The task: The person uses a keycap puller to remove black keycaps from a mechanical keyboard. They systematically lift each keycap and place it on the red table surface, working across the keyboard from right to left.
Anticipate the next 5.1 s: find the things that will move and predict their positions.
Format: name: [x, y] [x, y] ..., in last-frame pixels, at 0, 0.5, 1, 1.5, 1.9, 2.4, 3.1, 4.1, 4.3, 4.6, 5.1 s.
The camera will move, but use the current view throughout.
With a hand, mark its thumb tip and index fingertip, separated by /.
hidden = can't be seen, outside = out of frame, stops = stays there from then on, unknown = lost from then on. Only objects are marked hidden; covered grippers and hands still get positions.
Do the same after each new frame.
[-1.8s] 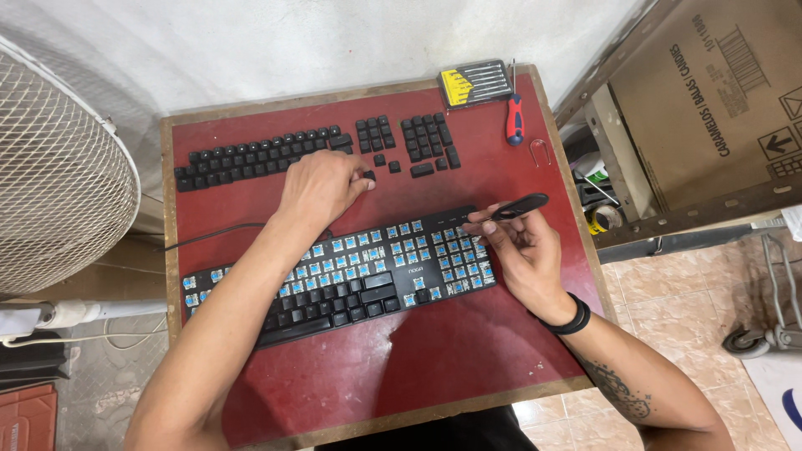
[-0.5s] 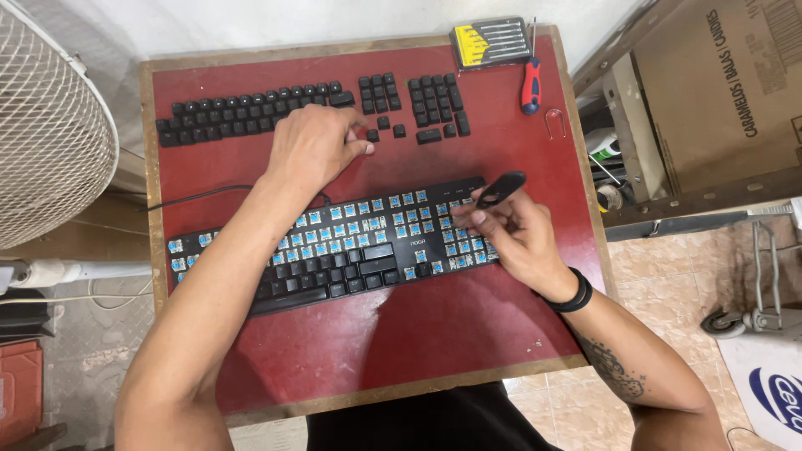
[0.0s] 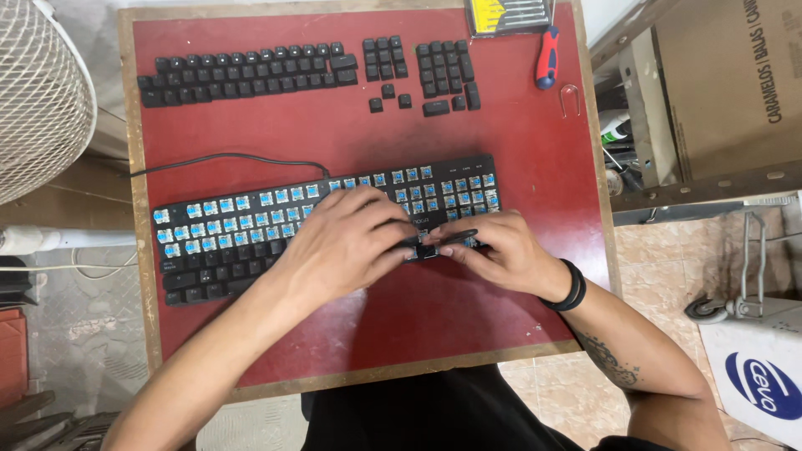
keycap puller with dark handle: [456, 237] [455, 250] [494, 208] [500, 205] [526, 190] [522, 194] [520, 192] [498, 179] [495, 181] [505, 168] [523, 158]
small black keycap: [426, 251] [426, 251] [423, 246] [433, 239] hidden hidden hidden hidden hidden [452, 206] [428, 171]
left hand: [407, 246]/[406, 229] [407, 263]/[405, 250] [410, 264]/[408, 243] [430, 252]/[422, 236] [428, 254]/[421, 243] [427, 251]/[419, 238] [429, 246]/[413, 248] [442, 233]/[436, 229] [453, 227]/[445, 227] [450, 221]/[441, 212] [447, 182]/[432, 203]
right hand: [442, 246]/[433, 233] [446, 251]/[429, 247] [469, 221]/[465, 217] [470, 221]/[467, 212] [498, 201]/[494, 193] [493, 206]/[491, 198] [491, 204]/[488, 198] [473, 202]/[474, 190] [475, 204]/[475, 188] [477, 195]/[477, 179] [493, 176]/[495, 163]

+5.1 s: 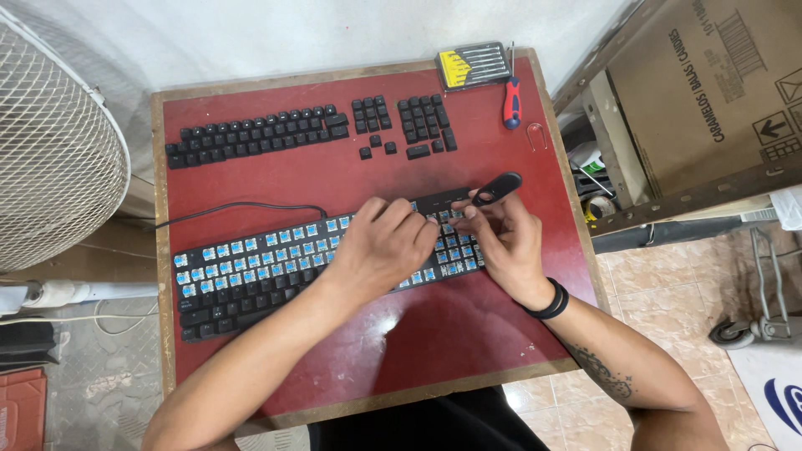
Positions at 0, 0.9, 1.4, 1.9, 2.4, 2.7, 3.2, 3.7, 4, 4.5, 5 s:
keycap puller with dark handle: [494, 192] [507, 187] [508, 187] [505, 188] [505, 186] [496, 187] [488, 182] [491, 168] [512, 170] [522, 167] [476, 165]
small black keycap: [416, 210] [381, 164] [381, 159] stops
left hand: [427, 217]/[416, 237] [377, 165]/[364, 171] [377, 156]/[365, 162] [376, 156]/[365, 162] [366, 159]/[356, 158] [264, 190]/[256, 186] [182, 238]/[195, 211] [167, 234]/[201, 243] [185, 227]/[205, 248] [176, 225]/[206, 239] [164, 222]/[194, 239]
right hand: [469, 209]/[471, 198] [482, 203]/[484, 189] [483, 204]/[484, 189] [481, 205]/[482, 190] [479, 206]/[481, 191] [474, 208]/[475, 194] [466, 202]/[475, 201] [473, 189]/[480, 184] [493, 189]/[504, 183] [505, 187]/[513, 179] [466, 185]/[469, 182]

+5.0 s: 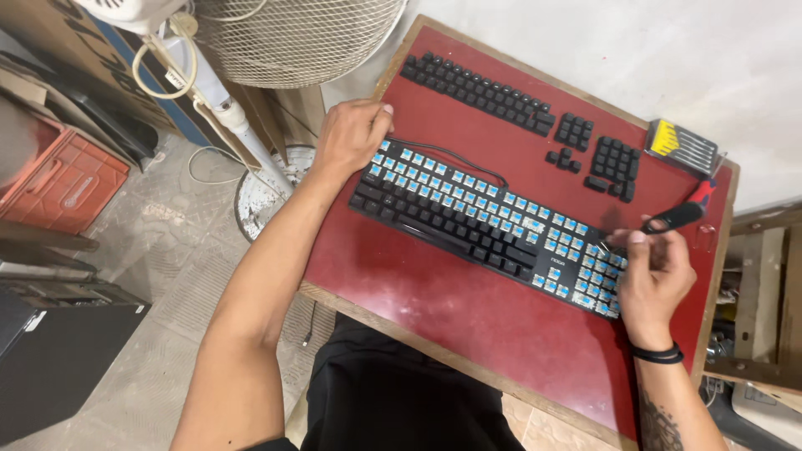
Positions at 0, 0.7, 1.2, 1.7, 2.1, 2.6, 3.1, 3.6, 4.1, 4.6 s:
keycap puller with dark handle: [667, 220] [526, 172] [385, 158] [365, 186] [365, 185] [376, 169] [441, 159] [448, 176] stops
wide black keycap: [372, 180] [372, 180] [372, 180] [365, 178] [360, 175] [353, 172] [381, 108] [396, 89] stops
left hand: [383, 110]/[385, 137] [380, 110]/[378, 136] [351, 182]/[358, 174] [351, 188]/[358, 176] [353, 194]/[360, 179] [363, 170]/[368, 159] [378, 120]/[382, 105] [388, 96]/[392, 82] [389, 92]/[392, 77] [386, 94]/[386, 77]
right hand: [643, 232]/[646, 231] [510, 192]/[512, 177] [404, 168]/[397, 165] [379, 197]/[382, 177] [371, 198]/[383, 183] [376, 183]/[384, 165] [445, 174]/[446, 161] [447, 185]/[454, 172] stops

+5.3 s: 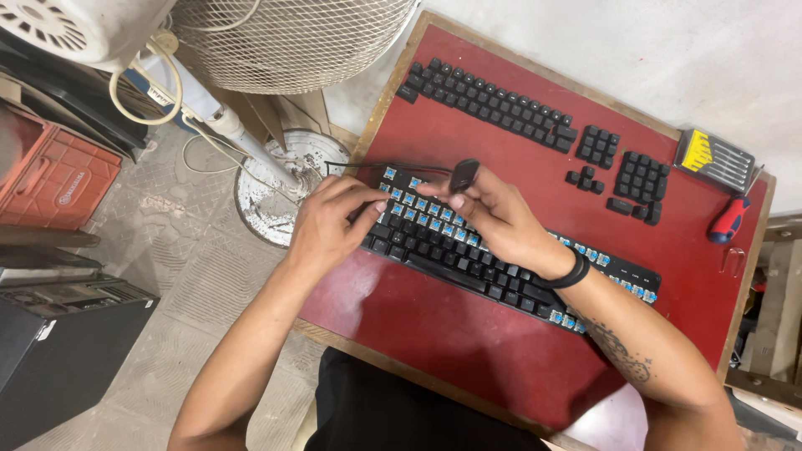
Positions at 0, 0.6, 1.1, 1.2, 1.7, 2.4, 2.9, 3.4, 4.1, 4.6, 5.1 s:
keycap puller with dark handle: [461, 178] [418, 193] [420, 206] [425, 200] [460, 168] [486, 168] [488, 167] [487, 168] [486, 164] [487, 156] [508, 146]
left hand: [382, 204]/[388, 196] [384, 208]/[387, 201] [384, 212]/[385, 209] [385, 214]/[386, 210] [409, 221]/[400, 211] [394, 219]/[398, 213] [397, 221]/[397, 221] [392, 214]/[385, 220] [424, 220]/[422, 205] [451, 211]/[445, 194] [435, 190]/[439, 186]
right hand: [455, 196]/[440, 190] [406, 212]/[400, 195] [408, 209]/[395, 203] [412, 205]/[398, 199] [437, 188]/[427, 181] [463, 184]/[456, 178] [467, 183]/[459, 175] [467, 186]/[457, 178] [465, 183]/[455, 174] [468, 180]/[462, 161] [488, 168]/[480, 150]

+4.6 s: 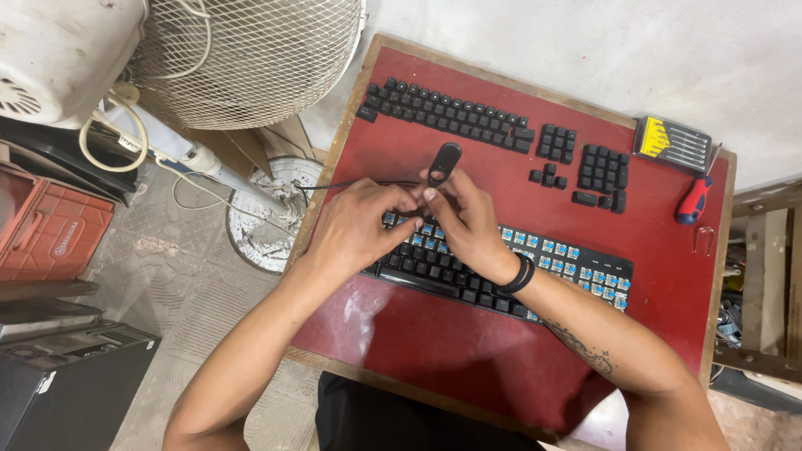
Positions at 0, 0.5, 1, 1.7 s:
keycap puller with dark handle: [442, 167] [461, 155] stops
small black keycap: hidden hidden [383, 137] [383, 119]
left hand: [416, 223]/[408, 207] [398, 205]/[402, 200] [377, 143]/[375, 143] [377, 123]/[378, 121]
right hand: [427, 192]/[420, 174] [444, 178]/[436, 162] stops

